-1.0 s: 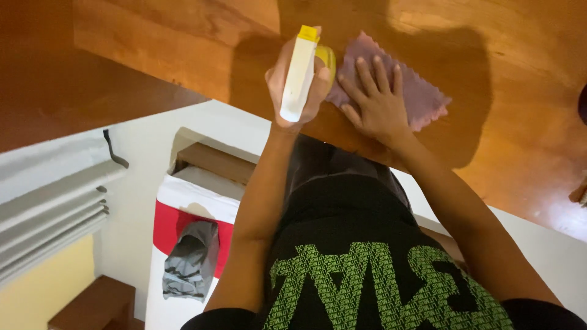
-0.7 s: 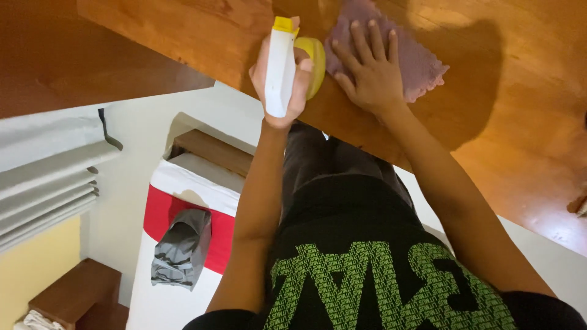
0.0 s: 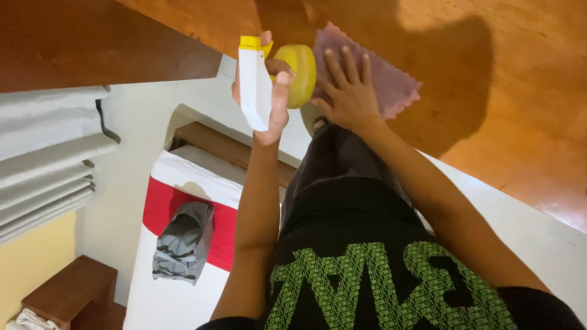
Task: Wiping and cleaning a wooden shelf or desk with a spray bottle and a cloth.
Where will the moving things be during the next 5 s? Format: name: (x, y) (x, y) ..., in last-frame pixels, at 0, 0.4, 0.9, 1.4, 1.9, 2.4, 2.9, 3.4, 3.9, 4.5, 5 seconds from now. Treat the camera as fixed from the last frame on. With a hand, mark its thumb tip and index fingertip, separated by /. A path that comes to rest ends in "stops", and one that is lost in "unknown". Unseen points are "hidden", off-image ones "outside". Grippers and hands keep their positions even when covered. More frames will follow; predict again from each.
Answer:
yellow and white spray bottle: (273, 80) (276, 75) (309, 75) (349, 72) (381, 29) (401, 16) (388, 19) (388, 6) (377, 6) (343, 38) (342, 49)
purple cleaning cloth: (363, 73) (412, 83) (455, 80) (472, 59) (458, 63) outside (453, 41) (442, 66) (442, 61) (405, 94) (445, 42)
left hand: (283, 74)/(265, 37) (286, 70)/(271, 35) (321, 73)/(312, 33) (363, 75)/(364, 34) (399, 28)/outside (419, 17)/outside (409, 14)/outside (411, 10)/outside (397, 1)/outside (357, 31)/outside (353, 47)/(355, 4)
right hand: (313, 99)/(314, 66) (371, 89)/(378, 59) (414, 70)/(441, 42) (440, 39)/(460, 9) (417, 56)/(444, 24) outside (412, 35)/outside (400, 66)/(417, 32) (393, 74)/(395, 44) (363, 114)/(359, 87) (401, 48)/(410, 15)

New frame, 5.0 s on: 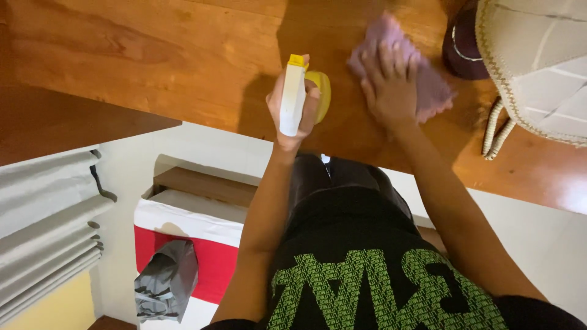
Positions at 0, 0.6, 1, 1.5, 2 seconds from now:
yellow and white spray bottle: (302, 95) (294, 90) (285, 90) (283, 86) (280, 89)
purple cleaning cloth: (400, 72) (404, 77) (411, 69) (415, 84) (381, 111)
left hand: (312, 92)/(306, 60) (306, 78)/(296, 56) (296, 81)/(280, 54) (295, 80)/(279, 50) (295, 80)/(276, 52)
right hand: (363, 81)/(365, 53) (366, 92)/(363, 67) (376, 78)/(375, 54) (382, 90)/(385, 64) (347, 126)/(345, 100)

